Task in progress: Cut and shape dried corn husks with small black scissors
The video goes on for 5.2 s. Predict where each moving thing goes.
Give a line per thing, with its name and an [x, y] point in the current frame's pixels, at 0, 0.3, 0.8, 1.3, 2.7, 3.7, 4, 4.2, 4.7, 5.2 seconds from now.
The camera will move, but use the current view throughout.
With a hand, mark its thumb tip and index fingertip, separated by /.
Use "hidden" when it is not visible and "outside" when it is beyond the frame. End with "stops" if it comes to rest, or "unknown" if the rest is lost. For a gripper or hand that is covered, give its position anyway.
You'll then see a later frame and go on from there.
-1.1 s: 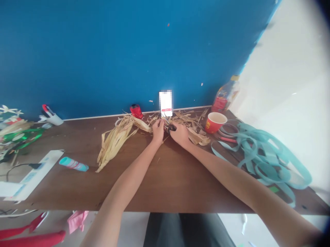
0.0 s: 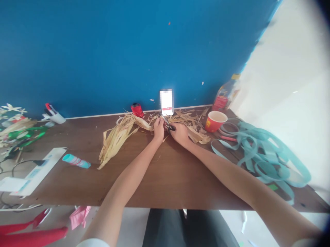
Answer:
small black scissors: [170, 126] [170, 127] [170, 128] [179, 120] [175, 122] [172, 125] stops
right hand: [171, 130]/[168, 129] [171, 130]/[168, 129] [174, 131]/[170, 130] [173, 123]/[172, 119] [174, 126]/[171, 123] [173, 128]/[170, 125] [172, 130]/[169, 127] [173, 130]/[169, 127] [173, 130]/[169, 128] [175, 129]/[171, 129]

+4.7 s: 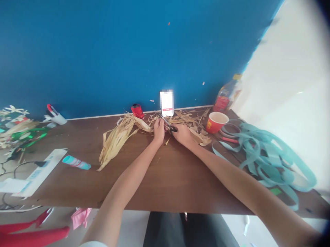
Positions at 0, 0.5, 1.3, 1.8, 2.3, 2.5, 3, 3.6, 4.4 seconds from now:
small black scissors: [172, 127] [173, 126] [172, 126] [172, 126] [177, 124] [179, 122] [176, 124] [172, 126] [172, 127]
small dried corn husk piece: [163, 122] [163, 122] [165, 122] [166, 122] [168, 122] [171, 122] [169, 122] [163, 121] [162, 122]
left hand: [163, 118]/[164, 123] [164, 118]/[164, 121] [167, 119]/[167, 122] [165, 121]/[166, 120] [170, 121]/[165, 121] [173, 123]/[167, 122] [168, 121]/[166, 120] [165, 119]/[162, 120] [163, 119]/[161, 120]
right hand: [173, 131]/[169, 130] [175, 130]/[172, 130] [173, 130]/[171, 128] [173, 130]/[171, 128] [176, 126]/[174, 122] [176, 125]/[176, 117] [175, 128]/[173, 123] [173, 130]/[170, 127] [174, 130]/[170, 128]

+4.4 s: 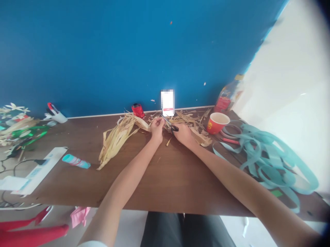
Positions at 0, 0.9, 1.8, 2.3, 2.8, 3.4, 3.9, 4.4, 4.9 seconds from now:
small black scissors: [172, 127] [172, 127] [172, 126] [178, 123] [181, 123] [185, 126] [185, 126] [182, 129] [182, 128]
small dried corn husk piece: [162, 121] [162, 121] [164, 121] [171, 123] [170, 124] [176, 128] stops
left hand: [164, 118]/[162, 119] [162, 118]/[162, 118] [166, 119]/[166, 119] [169, 123]/[172, 121] [168, 122]/[170, 122] [175, 129]/[176, 130] [176, 130]/[177, 129] [172, 130]/[176, 132] [172, 130]/[176, 133]
right hand: [174, 130]/[170, 128] [175, 130]/[171, 129] [173, 129]/[171, 128] [177, 127]/[175, 118] [178, 126]/[178, 119] [178, 129]/[179, 123] [180, 129]/[181, 122] stops

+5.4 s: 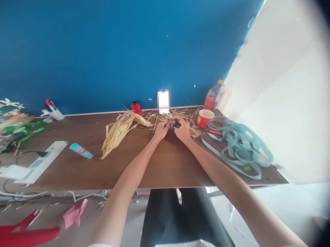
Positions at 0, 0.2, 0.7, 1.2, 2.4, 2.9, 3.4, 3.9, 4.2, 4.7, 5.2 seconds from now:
left hand: [168, 125]/[171, 128] [169, 125]/[172, 127] [168, 125]/[170, 128] [166, 124]/[168, 128] [168, 120]/[171, 122] [169, 123]/[173, 120] [173, 126]/[172, 121] [169, 121]/[169, 123] [169, 123]/[169, 123] [172, 126]/[170, 119] [173, 125]/[172, 119]
right hand: [173, 126]/[172, 118] [174, 125]/[173, 118] [174, 127]/[171, 118] [173, 128]/[169, 119] [172, 124]/[173, 116] [173, 124]/[174, 116] [176, 124]/[177, 116] [172, 124]/[174, 116] [174, 123]/[175, 115] [175, 122]/[178, 114] [175, 122]/[178, 115]

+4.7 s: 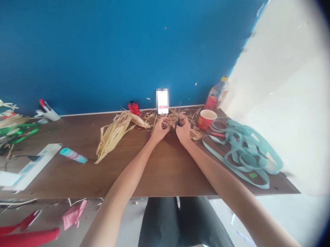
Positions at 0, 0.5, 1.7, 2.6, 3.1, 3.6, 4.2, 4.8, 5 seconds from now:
small black scissors: [179, 121] [179, 121] [181, 119] [173, 118] [176, 116] [172, 116] [172, 117] [169, 118] [169, 117]
long dried corn husk strip: hidden hidden hidden hidden [167, 102] [172, 103] [169, 102] [164, 102] [155, 98]
left hand: [171, 127]/[170, 119] [172, 127]/[171, 121] [161, 125]/[162, 126] unknown
right hand: [174, 123]/[178, 115] [175, 124]/[178, 115] [181, 125]/[179, 117] [174, 121]/[173, 114] [176, 120]/[176, 113] [170, 119]/[171, 111] [171, 118]/[171, 111] [165, 118]/[167, 112] [165, 119]/[166, 114]

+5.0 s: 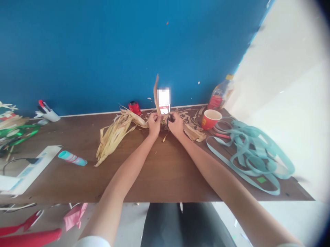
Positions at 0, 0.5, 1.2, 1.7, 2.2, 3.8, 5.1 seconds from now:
small black scissors: [171, 117] [166, 121] [166, 120] [168, 120] [172, 117] [164, 122] [164, 121]
long dried corn husk strip: [156, 98] [150, 102] [159, 100] [160, 115] [164, 116] [155, 115] [156, 113]
left hand: [161, 115]/[160, 115] [160, 115]/[157, 114] [159, 114]/[159, 112] [160, 115]/[159, 112] [166, 118]/[163, 113] [156, 112]/[152, 111] [156, 112]/[155, 114]
right hand: [167, 119]/[168, 115] [165, 123]/[164, 121] [167, 123]/[164, 122] [169, 123]/[166, 121] [170, 118]/[170, 112] [166, 125]/[163, 121] [165, 125]/[163, 123]

